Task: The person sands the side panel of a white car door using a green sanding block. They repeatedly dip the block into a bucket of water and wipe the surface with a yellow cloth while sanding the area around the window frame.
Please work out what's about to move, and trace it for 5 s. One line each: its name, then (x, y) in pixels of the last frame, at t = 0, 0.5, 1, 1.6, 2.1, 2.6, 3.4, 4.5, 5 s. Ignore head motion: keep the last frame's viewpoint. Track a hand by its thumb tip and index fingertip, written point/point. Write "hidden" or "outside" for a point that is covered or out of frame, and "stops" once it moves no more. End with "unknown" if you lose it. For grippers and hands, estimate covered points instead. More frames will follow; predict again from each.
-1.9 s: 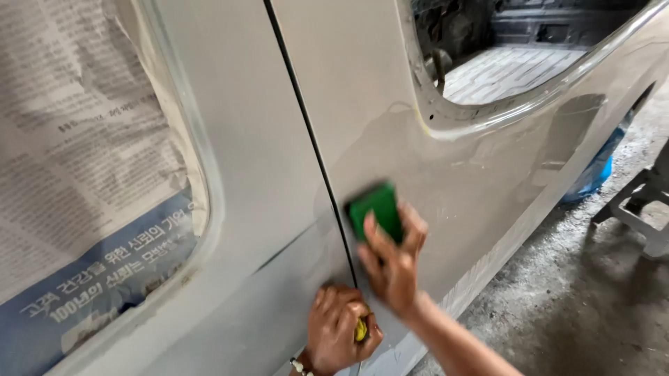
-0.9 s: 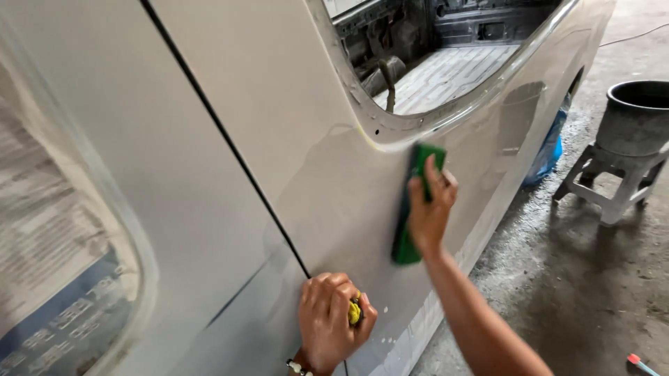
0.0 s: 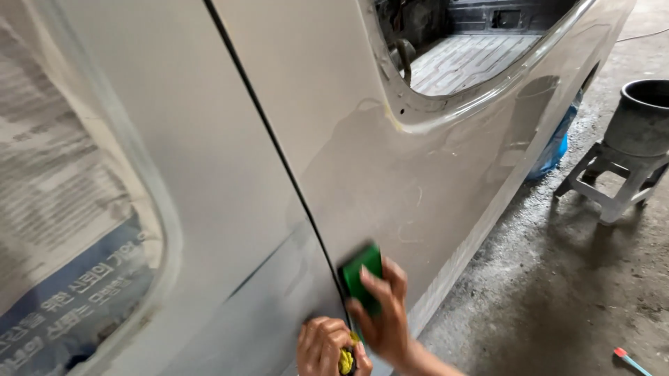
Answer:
green sanding block: (365, 287) (361, 290) (405, 265) (423, 190) (482, 156) (454, 213) (409, 308) (391, 362) (389, 354)
yellow and dark gray cloth: (346, 360) outside (363, 372) (412, 203) (444, 179) (416, 257) outside outside outside
left hand: (358, 337)/(345, 340) (358, 365)/(346, 363) (366, 348)/(362, 346) (410, 185)/(410, 175) (440, 166)/(437, 153) (411, 255)/(413, 243) (374, 373)/(373, 364) outside outside
right hand: (351, 299)/(364, 273) (348, 297)/(362, 271) (399, 248)/(419, 227) (421, 177)/(429, 151) (487, 133)/(504, 120) (452, 195)/(471, 179) (400, 300)/(416, 283) (395, 363)/(398, 358) (376, 366)/(385, 355)

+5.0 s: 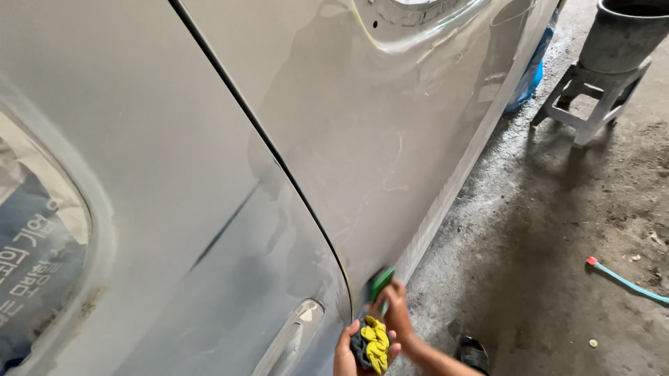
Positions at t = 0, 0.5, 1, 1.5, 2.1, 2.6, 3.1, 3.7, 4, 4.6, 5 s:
green sanding block: (380, 289) (407, 256) (394, 276) (421, 216) (437, 183) (431, 205) (439, 204) (409, 239) (431, 224) (438, 236) (441, 218)
yellow and dark gray cloth: (370, 346) (372, 325) (377, 304) (408, 249) (412, 231) (411, 272) (403, 279) (414, 281) (417, 294) (408, 321) (411, 304)
left hand: (354, 323)/(370, 320) (370, 307)/(369, 295) (393, 305)/(383, 290) (418, 253)/(412, 231) (421, 237)/(419, 217) (423, 275)/(413, 257) (418, 284)/(407, 259) (427, 284)/(416, 259) (431, 299)/(421, 271) (422, 319)/(409, 297) (428, 304)/(414, 279)
right hand: (369, 301)/(376, 291) (398, 260)/(407, 258) (406, 274)/(404, 273) (415, 224)/(425, 214) (431, 186)/(442, 179) (425, 213)/(442, 182) (436, 198)/(454, 174) (407, 250)/(420, 217) (425, 233)/(449, 201) (434, 236)/(450, 208) (437, 218)/(458, 189)

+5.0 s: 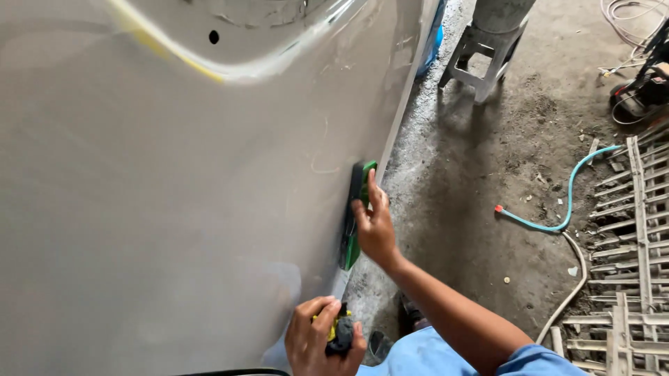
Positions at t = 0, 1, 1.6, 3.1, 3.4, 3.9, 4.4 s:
green sanding block: (358, 214) (337, 160) (350, 100) (341, 71) (362, 46) (365, 50) (381, 9)
yellow and dark gray cloth: (338, 330) (306, 221) (335, 159) (334, 141) (336, 105) (354, 12) (372, 18)
left hand: (356, 322)/(336, 302) (327, 217)/(328, 212) (348, 152)/(349, 142) (355, 129)/(344, 124) (358, 91)/(352, 88) (365, 12)/outside (370, 24)/outside
right hand: (354, 216)/(369, 179) (341, 164)/(351, 128) (351, 98)/(361, 61) (343, 70)/(350, 33) (358, 46)/(366, 9) (358, 34)/(369, 4) (372, 12)/outside

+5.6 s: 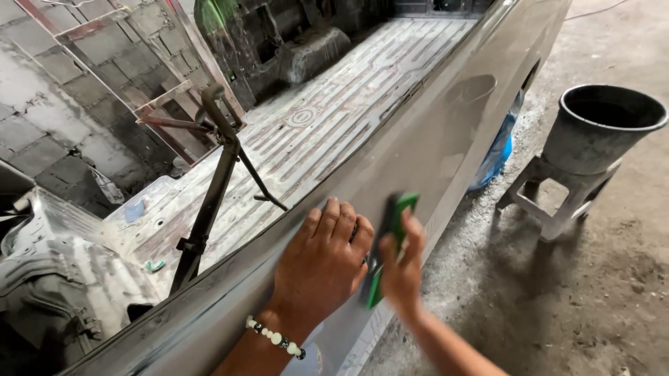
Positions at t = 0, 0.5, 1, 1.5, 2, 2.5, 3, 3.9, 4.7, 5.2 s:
green sanding block: (390, 249) (389, 202) (381, 203) (388, 215) (404, 225) (409, 214) (427, 198) (404, 262) (376, 307) (395, 293)
left hand: (361, 258)/(360, 216) (361, 263)/(361, 219) (362, 260)/(358, 224) (365, 263)/(359, 222) (390, 196)/(386, 187) (419, 141)/(416, 131) (407, 185)/(408, 152) (412, 184)/(412, 173) (413, 201)/(412, 196) (412, 207)/(413, 201)
right hand: (386, 244)/(398, 218) (383, 203)/(394, 172) (382, 187)/(391, 155) (388, 200)/(400, 177) (395, 230)/(412, 200) (410, 201)/(427, 176) (426, 190)/(442, 171) (413, 240)/(429, 224) (393, 276)/(412, 263) (396, 280)/(415, 261)

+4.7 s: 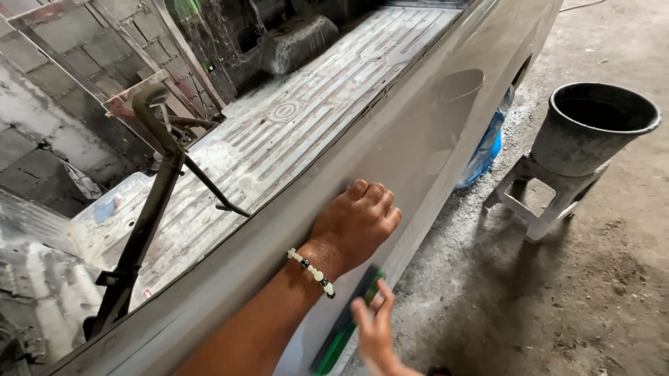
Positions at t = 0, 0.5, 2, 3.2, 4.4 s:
green sanding block: (348, 322) (368, 307) (456, 111) (436, 167) (425, 213)
left hand: (381, 218)/(380, 212) (379, 225)/(381, 218) (466, 61)/(458, 58) (439, 125)/(429, 103) (444, 152)/(443, 143)
right hand: (366, 289)/(387, 274) (369, 293)/(390, 272) (454, 99)/(477, 68) (439, 151)/(454, 134) (430, 193)/(446, 180)

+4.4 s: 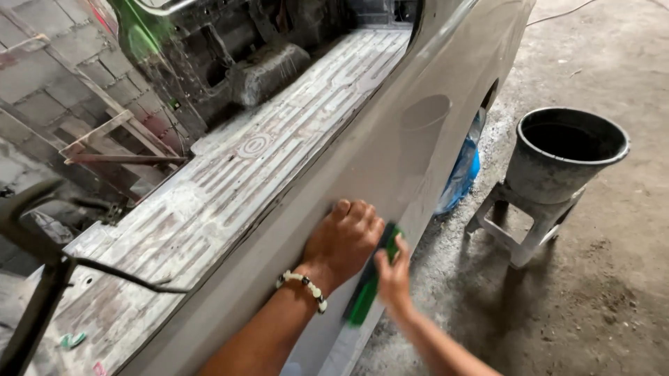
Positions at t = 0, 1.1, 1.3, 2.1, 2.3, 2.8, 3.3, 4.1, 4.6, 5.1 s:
green sanding block: (373, 275) (404, 219) (408, 197) (414, 144) (379, 186) (423, 146) (445, 104) (423, 159) (421, 171) (426, 177)
yellow and dark gray cloth: hidden hidden hidden (373, 207) (371, 203) (394, 183) (422, 149) (427, 141) stops
left hand: (369, 230)/(368, 219) (372, 234)/(373, 223) (374, 235)/(374, 227) (377, 212)/(377, 154) (378, 210)/(371, 138) (386, 184)/(386, 143) (414, 155)/(419, 117) (416, 134)/(416, 109) (415, 138)/(414, 109) (417, 127)/(413, 112)
right hand: (377, 253)/(395, 235) (401, 204)/(416, 182) (407, 184)/(421, 158) (405, 136)/(418, 104) (376, 177)/(385, 142) (419, 132)/(433, 107) (433, 103)/(447, 75) (414, 163)/(428, 133) (420, 171)/(437, 138) (425, 170)/(439, 152)

